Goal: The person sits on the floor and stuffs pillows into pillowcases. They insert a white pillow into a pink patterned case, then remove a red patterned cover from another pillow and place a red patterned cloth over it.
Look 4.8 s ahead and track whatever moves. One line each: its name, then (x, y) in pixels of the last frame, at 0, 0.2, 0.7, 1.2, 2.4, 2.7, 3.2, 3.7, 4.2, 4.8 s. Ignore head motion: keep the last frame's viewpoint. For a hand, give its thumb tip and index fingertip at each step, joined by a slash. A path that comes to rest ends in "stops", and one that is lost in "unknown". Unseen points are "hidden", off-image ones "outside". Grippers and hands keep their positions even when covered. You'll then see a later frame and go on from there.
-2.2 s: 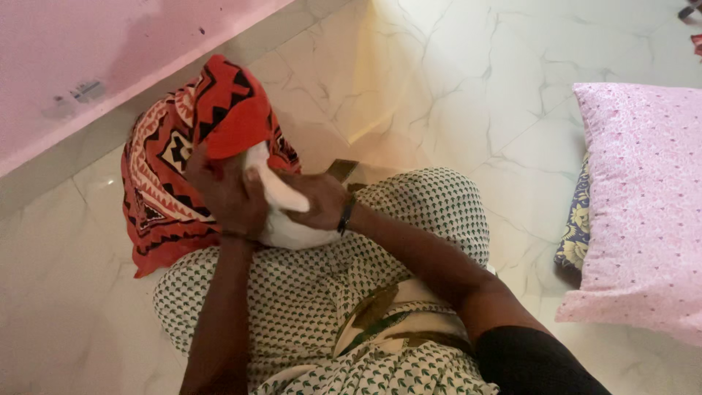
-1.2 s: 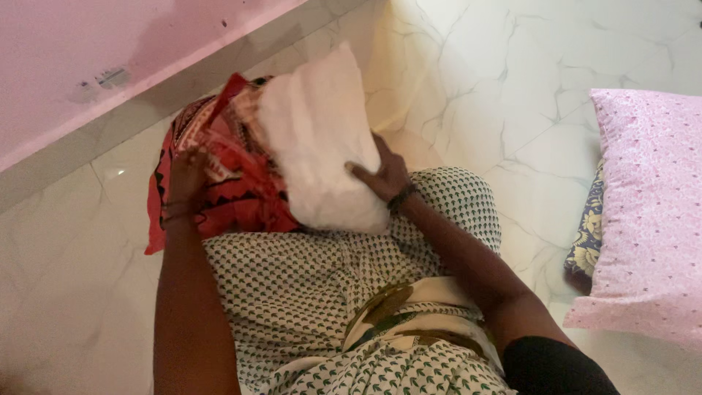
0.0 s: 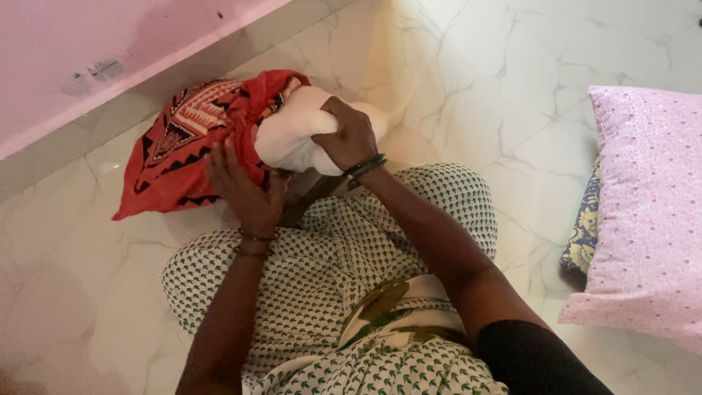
white pillow: (296, 132) (287, 138) (367, 164) (342, 162) (327, 201) (301, 222) (247, 241) (292, 181) (324, 140) (328, 134)
red patterned pillowcase: (197, 143) (189, 132) (270, 164) (241, 147) (256, 120) (241, 109) (131, 98) (137, 199) (195, 231) (137, 232)
left hand: (264, 170)/(225, 142) (243, 162)/(218, 142) (239, 166)/(233, 164) (276, 187)/(264, 163) (266, 159)/(230, 124) (268, 179)/(223, 105) (92, 95)/(86, 91) (87, 147)/(85, 158) (129, 264)/(125, 274) (59, 230)/(49, 225)
right hand: (315, 137)/(320, 116) (316, 160)/(320, 139) (408, 171)/(416, 156) (391, 182)/(401, 170) (343, 164)/(342, 131) (307, 310)/(285, 288) outside (434, 156)/(450, 133) (416, 144)/(430, 124) (375, 238)/(349, 195)

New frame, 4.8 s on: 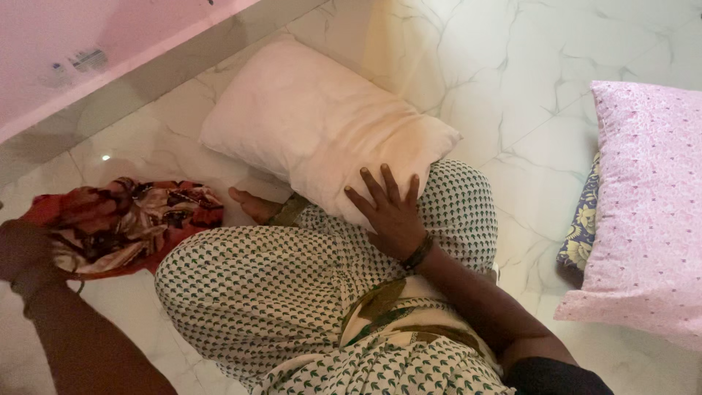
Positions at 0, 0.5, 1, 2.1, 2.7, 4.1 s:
white pillow: (327, 126) (345, 121) (348, 114) (317, 93) (302, 96) (307, 106)
red patterned pillowcase: (126, 225) (105, 219) stops
left hand: (43, 221)/(32, 216) (227, 136)/(227, 144) (242, 126)/(233, 145) (195, 136)/(210, 149) (114, 110)/(140, 145) (154, 117)/(163, 149)
right hand: (373, 233)/(347, 190) (447, 182)/(449, 158) (430, 182)/(452, 157) (432, 106)/(444, 116) (462, 74)/(462, 101) (458, 75)/(459, 95)

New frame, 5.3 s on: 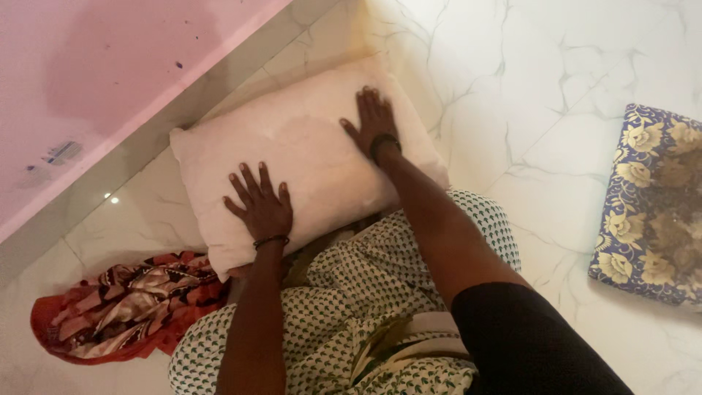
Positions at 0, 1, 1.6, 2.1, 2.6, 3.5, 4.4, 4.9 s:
red patterned pillowcase: (123, 307) (123, 307) (123, 307) (133, 313) (120, 273) (286, 230) (292, 198) (292, 177)
left hand: (283, 186)/(261, 164) (278, 140)/(247, 122) (224, 207)/(205, 199) (199, 311)/(179, 308) (82, 267)/(92, 281) (224, 223)/(237, 215) (30, 206)/(59, 197) (236, 231)/(208, 228)
right hand: (341, 120)/(359, 90) (346, 158)/(359, 127) (351, 163)/(361, 133) (346, 187)/(357, 163) (353, 186)/(357, 178) (353, 185)/(355, 168) (528, 22)/(529, 31) (393, 174)/(411, 164)

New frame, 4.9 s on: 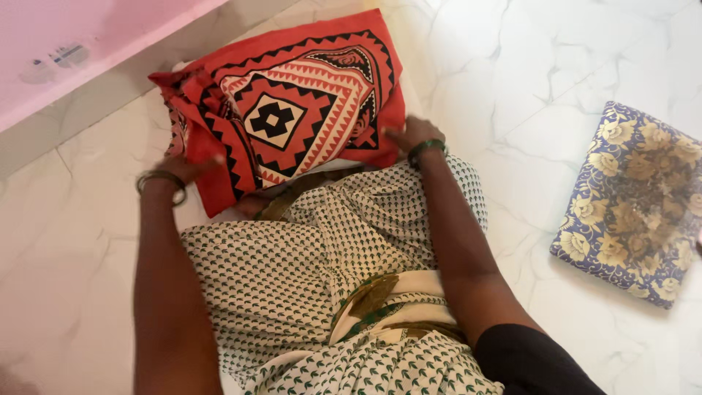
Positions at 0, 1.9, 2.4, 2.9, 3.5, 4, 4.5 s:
red patterned pillowcase: (283, 112) (233, 42) (317, 99) (315, 98) (318, 95) (319, 96) (305, 224)
right hand: (385, 130)/(404, 124) outside/(550, 12) (490, 110)/(494, 112) (486, 122)/(483, 112) (496, 107)/(498, 102) (599, 103)/(593, 93) (638, 38)/(625, 49)

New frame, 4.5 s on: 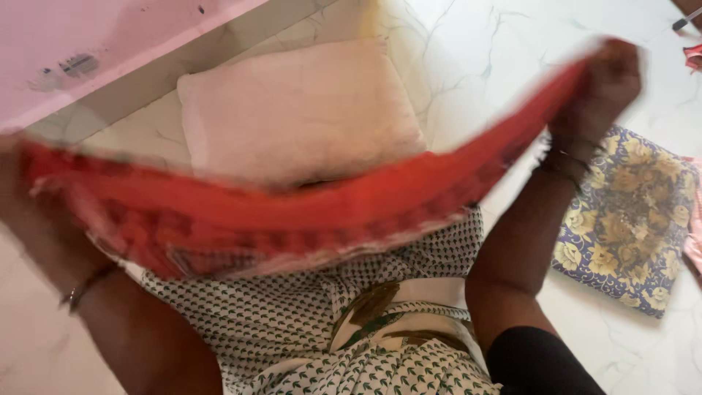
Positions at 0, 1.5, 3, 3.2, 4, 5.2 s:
red patterned pillowcase: (302, 225) (318, 155) (208, 47) (273, 94) (279, 106) (292, 102)
left hand: (4, 140)/(2, 151) (286, 152)/(283, 152) (207, 161)/(196, 154) (350, 196)/(346, 171) (203, 160)/(185, 157) (205, 145)/(209, 152)
right hand: (614, 49)/(603, 59) (322, 221)/(323, 214) outside (419, 63)/(433, 52) (362, 160)/(376, 147) (392, 113)/(394, 119)

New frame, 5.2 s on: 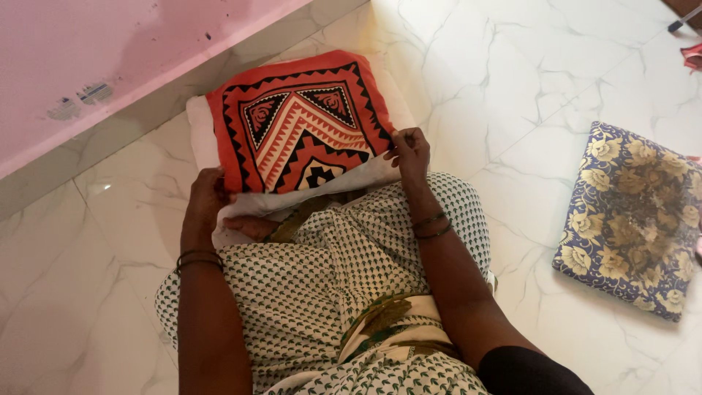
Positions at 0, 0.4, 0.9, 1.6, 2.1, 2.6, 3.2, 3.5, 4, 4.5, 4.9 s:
red patterned pillowcase: (299, 126) (296, 130) (304, 128) (262, 44) (303, 139) (303, 148) (304, 144) (303, 147) (304, 151) (291, 161) (302, 164)
left hand: (217, 170)/(221, 176) (221, 182)/(219, 194) (141, 171)/(130, 179) (76, 114)/(42, 100) (214, 190)/(200, 181) (226, 208)/(218, 210) (225, 161)/(203, 151) (233, 167)/(215, 151) (236, 168)/(209, 148) (259, 160)/(249, 129) (268, 172)/(267, 160)
right hand: (396, 132)/(398, 138) (378, 160)/(382, 158) (455, 117)/(453, 118) outside/(480, 4) (403, 144)/(403, 146) (396, 163)/(401, 160) (389, 129)/(400, 132) (371, 87)/(386, 81) (362, 93)/(365, 87) (352, 181)/(337, 164) (340, 214)/(333, 182)

